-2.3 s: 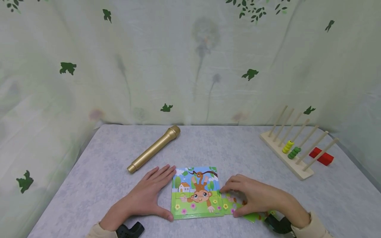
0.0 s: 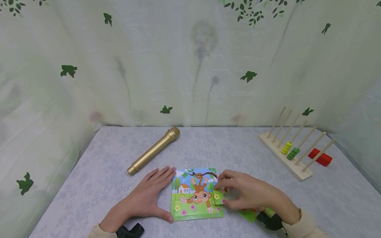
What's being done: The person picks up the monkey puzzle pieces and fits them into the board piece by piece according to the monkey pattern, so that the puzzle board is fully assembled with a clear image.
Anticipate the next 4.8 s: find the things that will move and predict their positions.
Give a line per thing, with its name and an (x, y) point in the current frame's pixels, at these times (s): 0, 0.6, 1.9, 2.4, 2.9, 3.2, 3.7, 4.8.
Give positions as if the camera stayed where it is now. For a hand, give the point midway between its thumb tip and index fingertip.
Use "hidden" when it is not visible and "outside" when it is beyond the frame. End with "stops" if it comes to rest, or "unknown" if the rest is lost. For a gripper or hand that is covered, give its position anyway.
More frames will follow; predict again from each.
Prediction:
green puzzle piece with yellow and pink flowers: (220, 197) (210, 197) (187, 205) (183, 208) stops
right hand: (214, 197) (202, 197) (183, 205) (179, 208) (177, 208) (177, 209) (176, 209) (201, 201)

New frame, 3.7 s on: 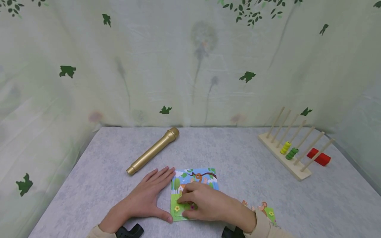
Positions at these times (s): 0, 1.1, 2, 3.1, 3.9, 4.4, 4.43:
puzzle piece with monkey chin and pink flower: (248, 214) (248, 214) (248, 214) (247, 211) (240, 202) stops
right hand: (176, 209) (200, 202) (217, 203) (233, 208) (233, 200) (231, 203) (230, 203)

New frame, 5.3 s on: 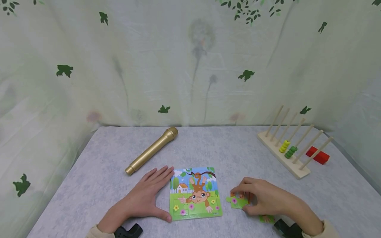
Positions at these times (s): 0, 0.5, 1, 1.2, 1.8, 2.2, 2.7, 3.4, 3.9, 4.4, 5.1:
puzzle piece with monkey chin and pink flower: (239, 201) (237, 200) (234, 198) (231, 197) (219, 198) (211, 201) (203, 204) (197, 206) stops
right hand: (231, 202) (231, 201) (227, 198) (224, 197) (213, 197) (205, 200) (198, 203) (191, 205) (190, 206) (189, 208) (193, 205)

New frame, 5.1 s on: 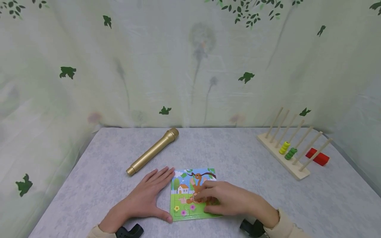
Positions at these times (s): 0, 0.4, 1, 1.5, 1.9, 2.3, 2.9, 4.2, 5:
right hand: (193, 206) (198, 203) (208, 201) (218, 201) (225, 200) (231, 201) (243, 204) (255, 213) (252, 212)

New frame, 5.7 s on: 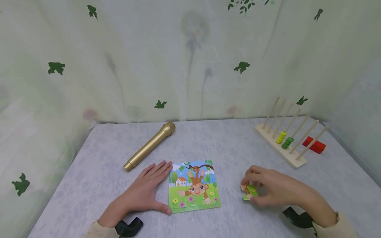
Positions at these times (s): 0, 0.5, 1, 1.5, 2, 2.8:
puzzle piece with monkey arm and yellow flower: (249, 191) (236, 188) (227, 190) (220, 191) (213, 194) hidden
right hand: (241, 194) (228, 191) (219, 192) (213, 193) (206, 195) unknown

